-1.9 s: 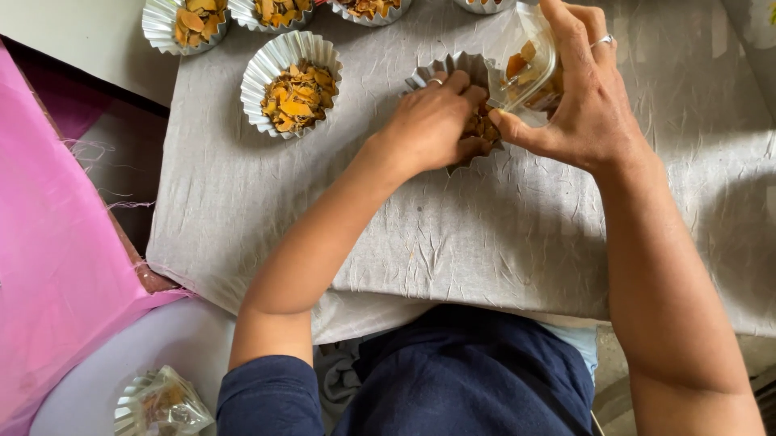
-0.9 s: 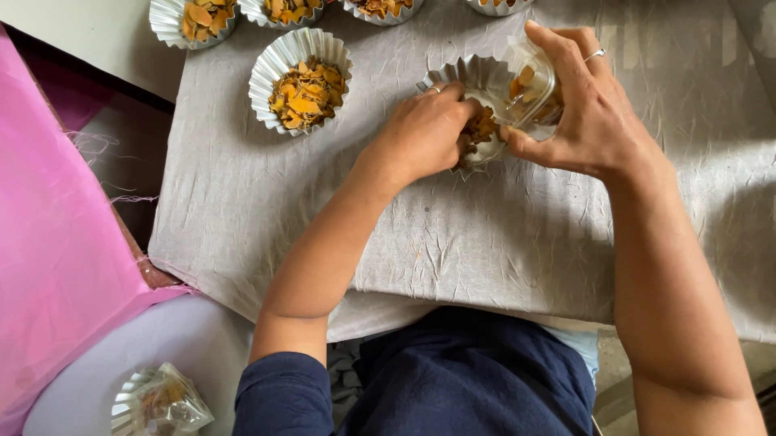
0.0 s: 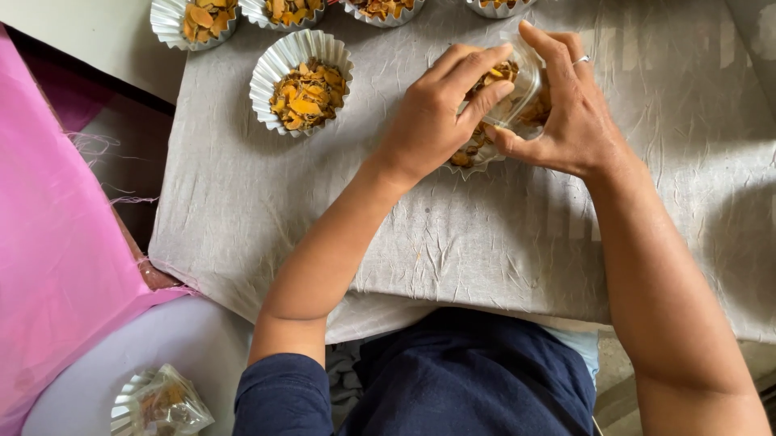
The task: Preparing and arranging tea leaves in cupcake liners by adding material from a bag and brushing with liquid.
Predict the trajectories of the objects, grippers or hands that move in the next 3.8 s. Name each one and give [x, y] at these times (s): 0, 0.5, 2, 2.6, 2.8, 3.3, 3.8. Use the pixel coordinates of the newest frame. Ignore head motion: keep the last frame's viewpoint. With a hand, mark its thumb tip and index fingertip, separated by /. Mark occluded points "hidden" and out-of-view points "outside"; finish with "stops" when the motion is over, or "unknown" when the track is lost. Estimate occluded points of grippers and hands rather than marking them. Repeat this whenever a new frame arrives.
clear plastic zip bag: [519, 87] [529, 78] [524, 78] [530, 40] [528, 41] [533, 44] [536, 47]
left hand: [506, 87]/[508, 47] [500, 84]/[504, 59] [529, 124]/[535, 81] [480, 62]/[486, 31] [481, 64]/[487, 31] [493, 75]/[502, 41] [497, 80]/[507, 46]
right hand: [491, 134]/[527, 28] [492, 126]/[542, 15] [480, 115]/[554, 11] [602, 32]/[591, 26] [597, 34]/[587, 30] [564, 47]/[588, 35] [593, 36]/[601, 47]

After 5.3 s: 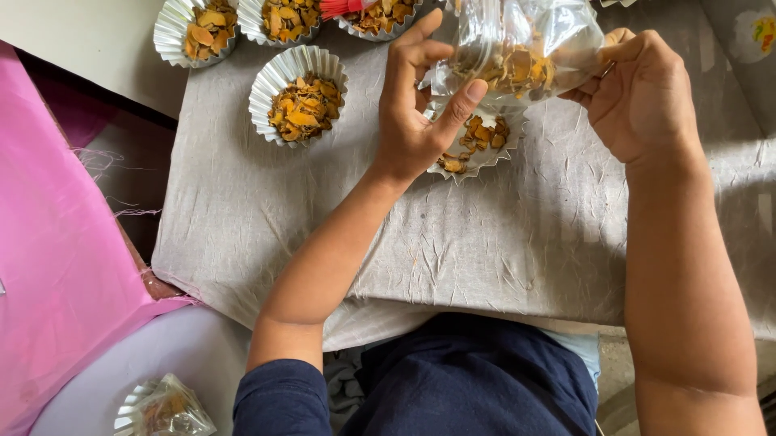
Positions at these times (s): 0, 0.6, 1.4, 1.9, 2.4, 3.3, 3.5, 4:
clear plastic zip bag: [521, 51] [522, 57] [517, 58] [509, 64] [527, 54] [572, 67] [536, 81] [525, 87]
left hand: [476, 93]/[453, 55] [476, 97]/[472, 66] [484, 107]/[474, 47] [493, 111]/[480, 68] [494, 111]/[498, 65] [478, 122]/[486, 97] [485, 160]/[489, 142] [451, 174]/[469, 123]
right hand: [614, 58]/[601, 62] [619, 50]/[612, 63] [582, 51]/[574, 63] [582, 44]/[569, 60] [592, 36]/[595, 41] [516, 111]/outside [503, 130]/[549, 31] [512, 141]/[531, 23]

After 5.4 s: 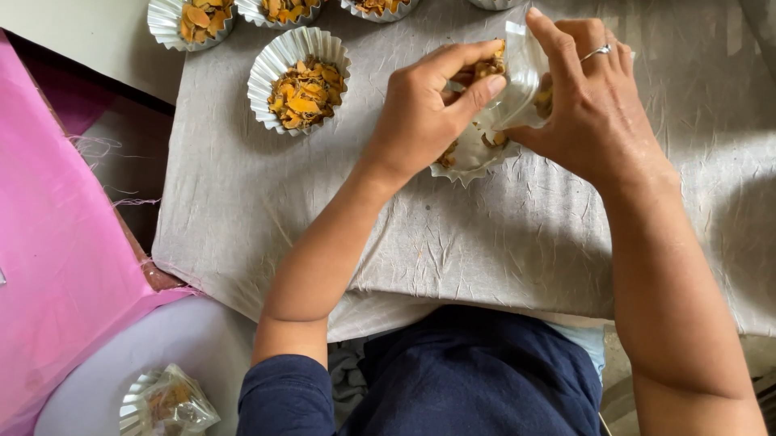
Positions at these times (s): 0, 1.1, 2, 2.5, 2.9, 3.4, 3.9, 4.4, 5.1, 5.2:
clear plastic zip bag: [524, 80] [572, 51] [562, 54] [561, 56] [562, 57] [562, 58] [562, 59] [568, 60] [566, 63] [561, 63]
fluted metal cup: [470, 125] [465, 104] [458, 90] [451, 94] [449, 96] [474, 110] [472, 110] [485, 130] [481, 123] [481, 123]
left hand: [499, 85]/[498, 43] [422, 117]/[413, 134] [471, 125]/[498, 103] [450, 113]/[472, 75] [410, 95]/[421, 65] [489, 153]/[476, 110] [425, 85]/[446, 74] [436, 102]/[447, 93] [487, 135]/[487, 108] [489, 134]/[485, 111]
right hand: [511, 135]/[536, 12] [527, 104]/outside [523, 109]/outside [522, 112]/outside [524, 113]/outside [524, 113]/outside [526, 114]/outside [537, 100]/[588, 16] [526, 113]/[584, 9] [525, 115]/[577, 1]

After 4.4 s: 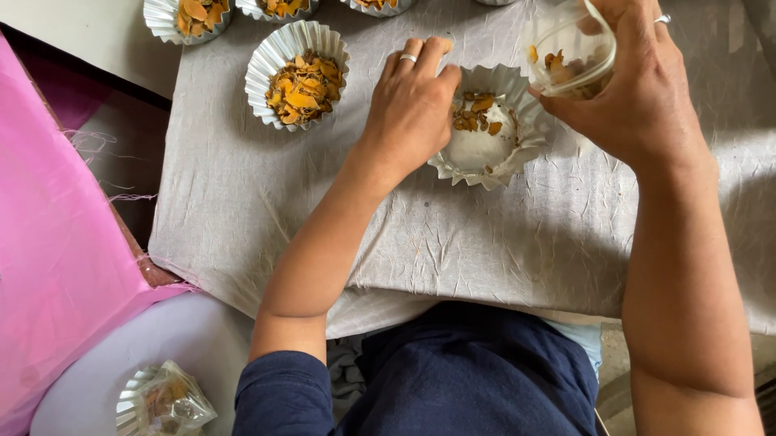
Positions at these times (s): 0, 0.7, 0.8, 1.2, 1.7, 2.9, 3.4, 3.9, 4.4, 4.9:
clear plastic zip bag: [570, 55] [567, 58] [563, 58] [558, 63] [551, 68] [566, 55] [558, 59] [555, 61] stops
fluted metal cup: [485, 125] [481, 118] [481, 118] [481, 118] [481, 118] [481, 118] [481, 118] [472, 119] stops
left hand: [435, 96]/[446, 87] [487, 130]/[487, 102] [489, 130]/[485, 106] [495, 121]/[485, 102] [458, 120]/[478, 110] [478, 120]/[482, 121] [482, 165]/[475, 114] [420, 109]/[458, 96] [437, 118]/[459, 113] [428, 116]/[458, 115]
right hand: [538, 95]/[591, 10] [527, 108]/[588, 2] [526, 111]/outside [519, 122]/outside [512, 138]/[571, 3] [525, 120]/outside [521, 121]/outside [520, 121]/outside [519, 125]/[574, 2] [516, 127]/[571, 4]

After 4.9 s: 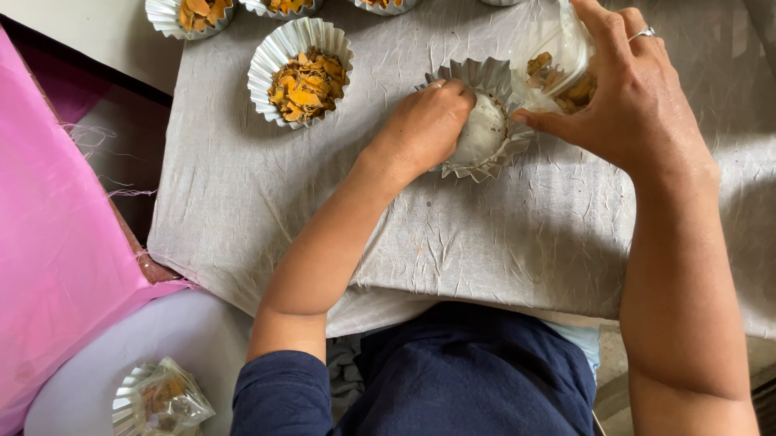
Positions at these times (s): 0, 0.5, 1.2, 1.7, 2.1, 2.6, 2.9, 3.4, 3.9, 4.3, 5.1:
clear plastic zip bag: [555, 65] [534, 82] [537, 77] [535, 78] [536, 78] [532, 82] [532, 85] [539, 76] [536, 79] [537, 79] [544, 76]
left hand: [432, 117]/[462, 116] [490, 72]/[501, 53] [422, 135]/[426, 136] [423, 116]/[431, 122] [427, 124]/[428, 132] [439, 126]/[434, 131] [482, 80]/[475, 80] [442, 86]/[440, 93] [432, 123]/[434, 142] [431, 135]/[430, 147] [453, 110]/[459, 115]
right hand: [520, 129]/[578, 8] [505, 140]/[545, 15] [509, 136]/[555, 14] [509, 135]/[555, 13] [508, 137]/[556, 13] [509, 138]/[549, 16] [508, 142]/[542, 21] [515, 137]/[556, 18] [511, 139]/[553, 21] [514, 139]/[556, 21] [514, 132]/[560, 14]

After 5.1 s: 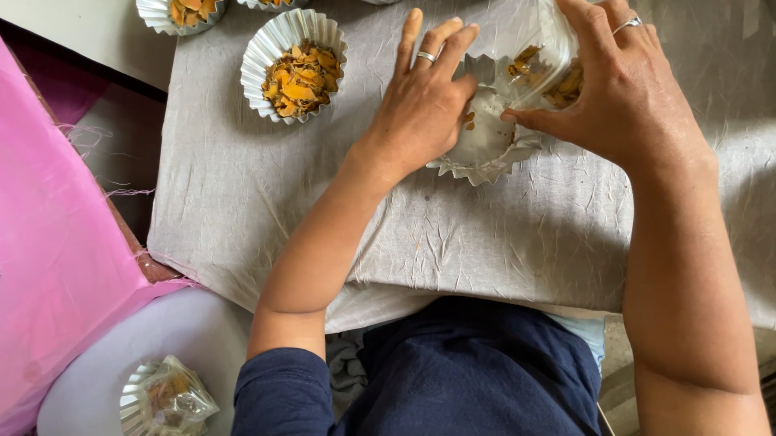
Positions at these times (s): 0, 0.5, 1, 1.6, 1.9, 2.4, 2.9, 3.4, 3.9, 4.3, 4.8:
clear plastic zip bag: [542, 63] [541, 63] [539, 64] [531, 70] [523, 77] [538, 65] [533, 69] [518, 70] [521, 76] [519, 74] [535, 71]
left hand: [450, 100]/[455, 106] [449, 107]/[450, 117] [462, 109]/[460, 123] [478, 69]/[463, 74] [500, 77]/[481, 78] [441, 133]/[439, 146] [476, 69]/[462, 65] [522, 119]/[504, 74] [497, 98]/[496, 57] [495, 94]/[503, 46] [519, 98]/outside
right hand: [512, 122]/outside [512, 122]/[557, 1] [511, 122]/[559, 3] [509, 134]/[546, 2] [503, 140]/[532, 8] [513, 131]/[553, 3] [509, 134]/[548, 2] [518, 103]/outside [565, 42]/[545, 49] [578, 40]/[546, 24] [601, 16]/[588, 5]

